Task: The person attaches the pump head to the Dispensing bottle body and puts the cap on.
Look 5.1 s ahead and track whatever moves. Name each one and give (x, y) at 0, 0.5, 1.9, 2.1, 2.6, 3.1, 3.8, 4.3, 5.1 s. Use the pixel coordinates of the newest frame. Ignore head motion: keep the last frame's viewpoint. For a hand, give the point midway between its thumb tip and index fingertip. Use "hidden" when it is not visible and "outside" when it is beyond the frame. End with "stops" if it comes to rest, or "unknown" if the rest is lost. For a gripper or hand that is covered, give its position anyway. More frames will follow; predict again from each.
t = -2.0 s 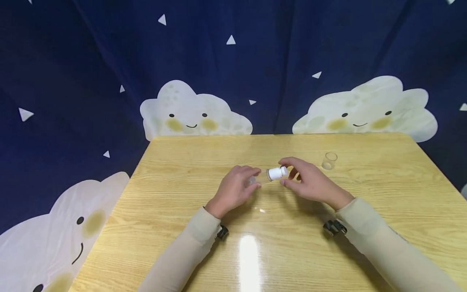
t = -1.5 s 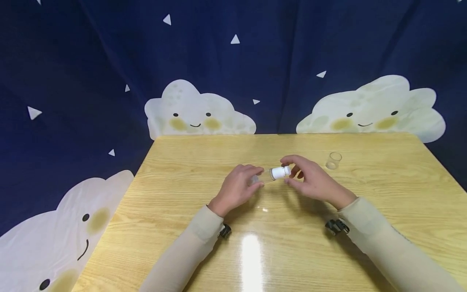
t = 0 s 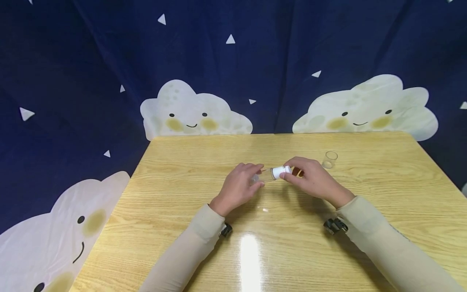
right hand: (284, 174) (286, 170) (332, 141) (338, 141) (341, 145) (333, 151) (330, 158) stops

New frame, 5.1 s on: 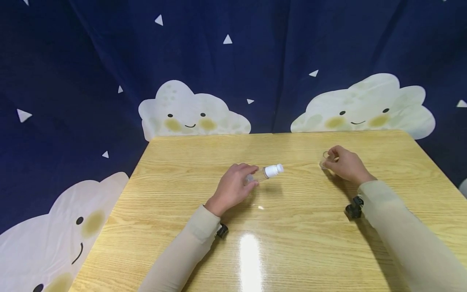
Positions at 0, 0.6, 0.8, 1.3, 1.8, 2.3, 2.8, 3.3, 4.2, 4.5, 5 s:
clear plastic cap: (325, 161) (316, 160) (307, 162) (297, 163) (292, 166) (290, 169) (289, 169) (289, 166) stops
right hand: (327, 158) (317, 157) (308, 160) (297, 164) (292, 167) (288, 170) (288, 169) (289, 166) (290, 163) stops

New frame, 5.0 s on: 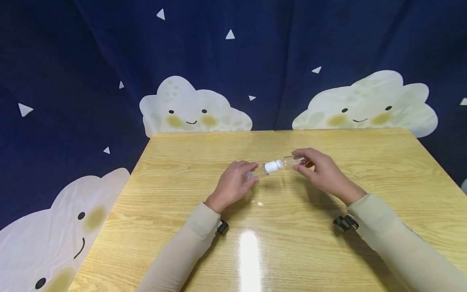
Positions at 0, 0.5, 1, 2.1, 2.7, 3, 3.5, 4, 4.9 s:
clear dispensing bottle body: (255, 172) (255, 173) (257, 175) (260, 176) (257, 175) (258, 175) (257, 176) (251, 174) (236, 166)
white pump head: (273, 166) (272, 167) (275, 169) (277, 172) (274, 171) (273, 171) (271, 171) (265, 168) (244, 156)
clear plastic cap: (293, 161) (289, 163) (287, 166) (282, 172) (277, 170) (276, 170) (273, 171) (268, 166) (245, 153)
left hand: (260, 173) (260, 174) (262, 175) (266, 177) (266, 175) (269, 174) (268, 174) (262, 173) (245, 162)
right hand: (295, 160) (292, 161) (289, 165) (284, 170) (279, 169) (279, 169) (278, 168) (286, 165) (294, 167)

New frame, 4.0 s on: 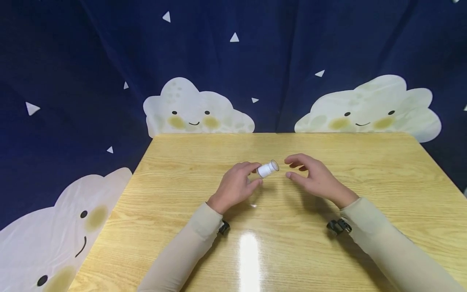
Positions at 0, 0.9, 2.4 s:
clear dispensing bottle body: (253, 176) (239, 168) (218, 165)
white pump head: (267, 170) (246, 157) (215, 150)
clear plastic cap: (270, 168) (247, 155) (214, 148)
left hand: (264, 175) (247, 164) (219, 157)
right hand: (288, 167) (296, 169) (297, 174)

